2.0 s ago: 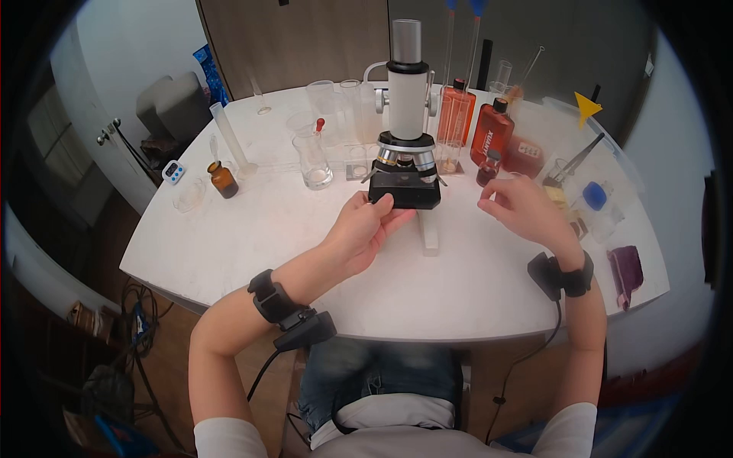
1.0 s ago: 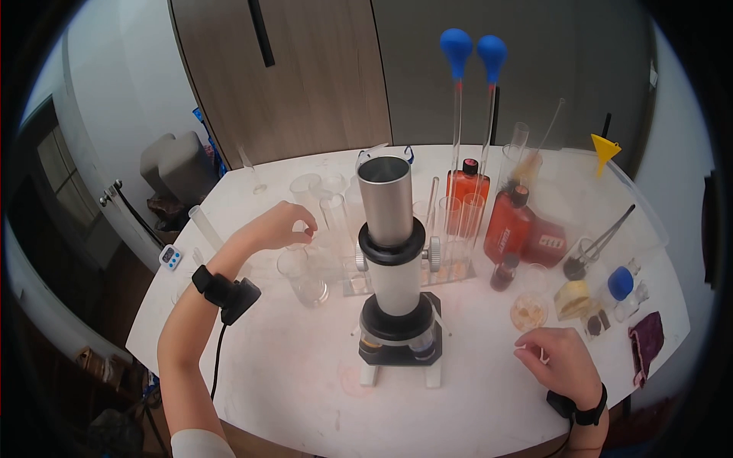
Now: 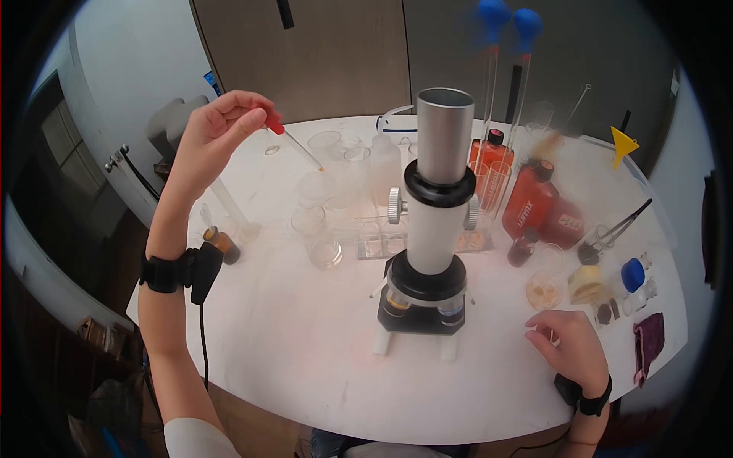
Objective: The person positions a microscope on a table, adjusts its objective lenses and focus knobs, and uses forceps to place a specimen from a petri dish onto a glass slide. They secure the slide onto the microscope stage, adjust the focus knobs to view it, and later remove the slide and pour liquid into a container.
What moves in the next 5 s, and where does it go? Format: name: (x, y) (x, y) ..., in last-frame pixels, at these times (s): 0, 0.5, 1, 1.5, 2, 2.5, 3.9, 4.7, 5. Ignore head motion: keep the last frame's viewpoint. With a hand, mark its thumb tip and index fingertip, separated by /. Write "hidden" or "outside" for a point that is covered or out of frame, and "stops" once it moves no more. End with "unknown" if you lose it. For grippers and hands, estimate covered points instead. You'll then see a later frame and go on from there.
glass dropper with red bulb: (291, 140) (303, 384) (501, 308) (533, 287) (509, 257) (499, 256) (489, 257) (492, 253) (562, 202)
left hand: (263, 112)/(272, 108) (287, 303)/(309, 215) (646, 280)/(642, 255) (318, 218)/(358, 195) (366, 275)/(376, 268) (384, 306)/(395, 277) (385, 307)/(393, 280) (385, 307)/(394, 280) (392, 308)/(405, 278)
right hand: (530, 337)/(534, 330) (545, 313)/(539, 304) (641, 299)/(660, 222) (574, 267)/(574, 254) (521, 244)/(522, 236) (514, 245)/(519, 237) (498, 243)/(505, 242) (505, 236)/(508, 233) (594, 185)/(591, 182)

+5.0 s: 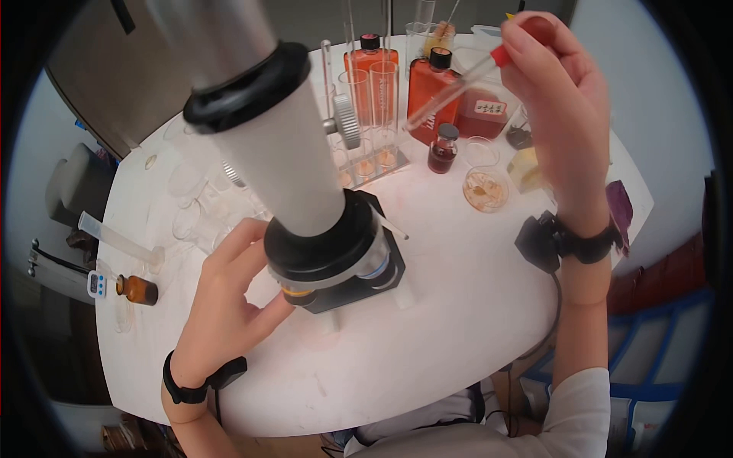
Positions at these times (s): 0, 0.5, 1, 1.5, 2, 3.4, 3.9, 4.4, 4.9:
glass dropper with red bulb: (470, 77) (465, 78) (534, 101) (448, 283) (92, 264) (180, 213) (187, 210) (187, 210) hidden
long glass pipette with blue bulb: (388, 34) (388, 34) (388, 34) (388, 34) (388, 34) (388, 34) (376, 6) (427, 10) (516, 91)
left hand: (301, 289)/(297, 248) (292, 289)/(292, 257) (235, 278)/(228, 248) (362, 367)/(344, 331) (75, 219)/(51, 161) (164, 197)/(165, 183) (161, 194)/(153, 179) (138, 186)/(122, 166) (129, 167)/(135, 114)
right hand: (511, 42)/(504, 42) (491, 49)/(483, 49) (610, 70)/(578, 49) (580, 306)/(545, 219) (603, 186)/(551, 90) outside outside unknown

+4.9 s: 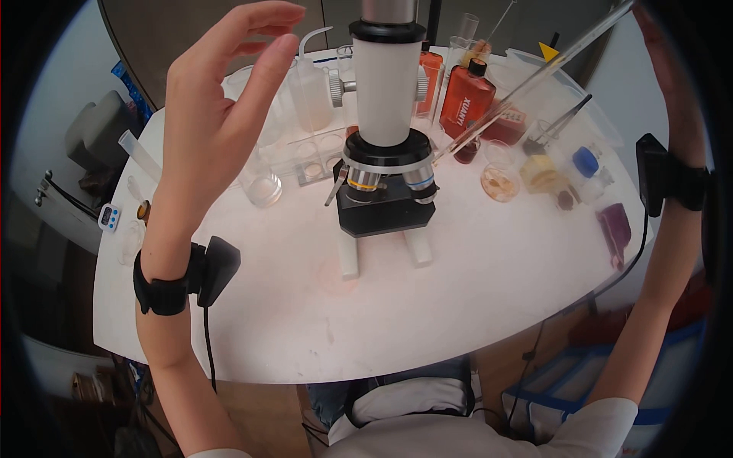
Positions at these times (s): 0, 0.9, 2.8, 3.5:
long glass pipette with blue bulb: (533, 80) (501, 89) (503, 95) (504, 94)
left hand: (285, 40)/(293, 15) (329, 124)/(332, 90) unknown

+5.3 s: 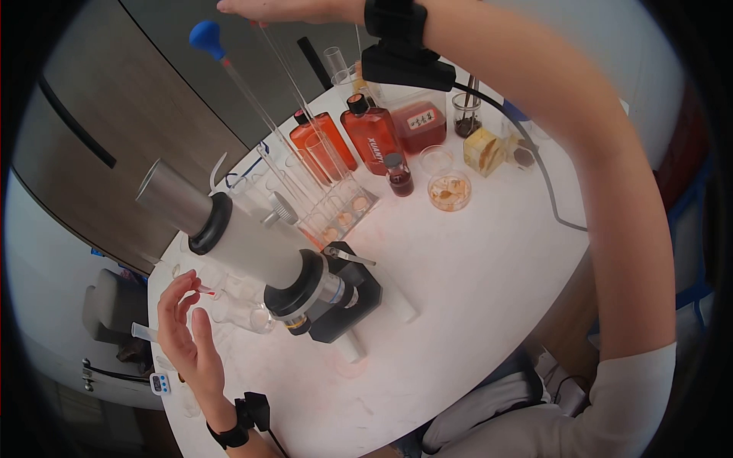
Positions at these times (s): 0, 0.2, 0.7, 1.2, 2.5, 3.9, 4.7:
right hand: outside (225, 20)/outside (234, 10)/outside outside (296, 234)/(258, 205) (285, 221)/(286, 197) (287, 217)/(274, 188)

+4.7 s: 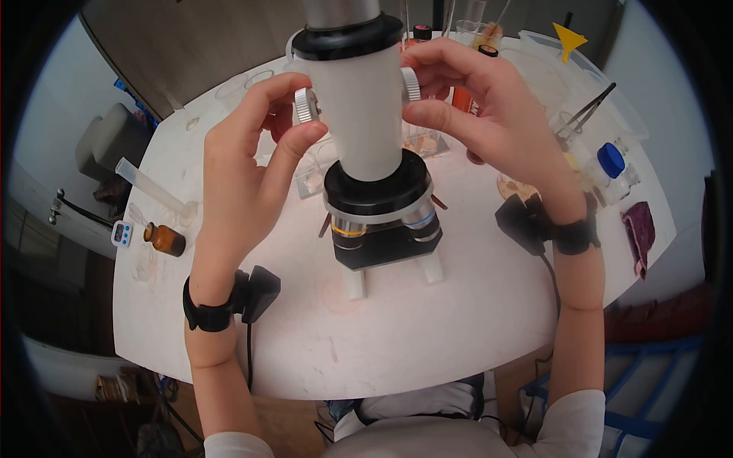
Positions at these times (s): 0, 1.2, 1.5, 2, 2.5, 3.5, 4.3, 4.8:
left hand: (321, 125)/(309, 87) (279, 142)/(266, 103) (282, 150)/(269, 108) (281, 149)/(261, 105) (243, 156)/(222, 110) (319, 138)/(305, 94) (297, 142)/(290, 118) (317, 169)/(314, 142)
right hand: (406, 106)/(402, 69) (411, 118)/(419, 108) (414, 129)/(417, 106) (426, 121)/(424, 104) (431, 103)/(420, 120) (411, 118)/(406, 86) (494, 106)/(486, 71) (541, 106)/(534, 77)

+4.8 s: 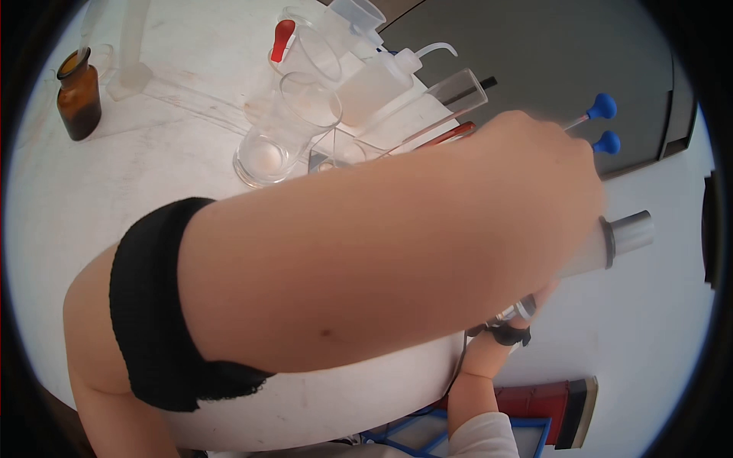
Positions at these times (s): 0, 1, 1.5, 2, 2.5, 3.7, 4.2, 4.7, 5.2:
right hand: (536, 257)/(539, 235) (531, 271)/(532, 250) (529, 267)/(529, 247) (530, 264)/(528, 245) (530, 260)/(527, 240) (534, 236)/(525, 217) (537, 213)/(526, 195) (539, 191)/(524, 173) (551, 215)/(539, 194)

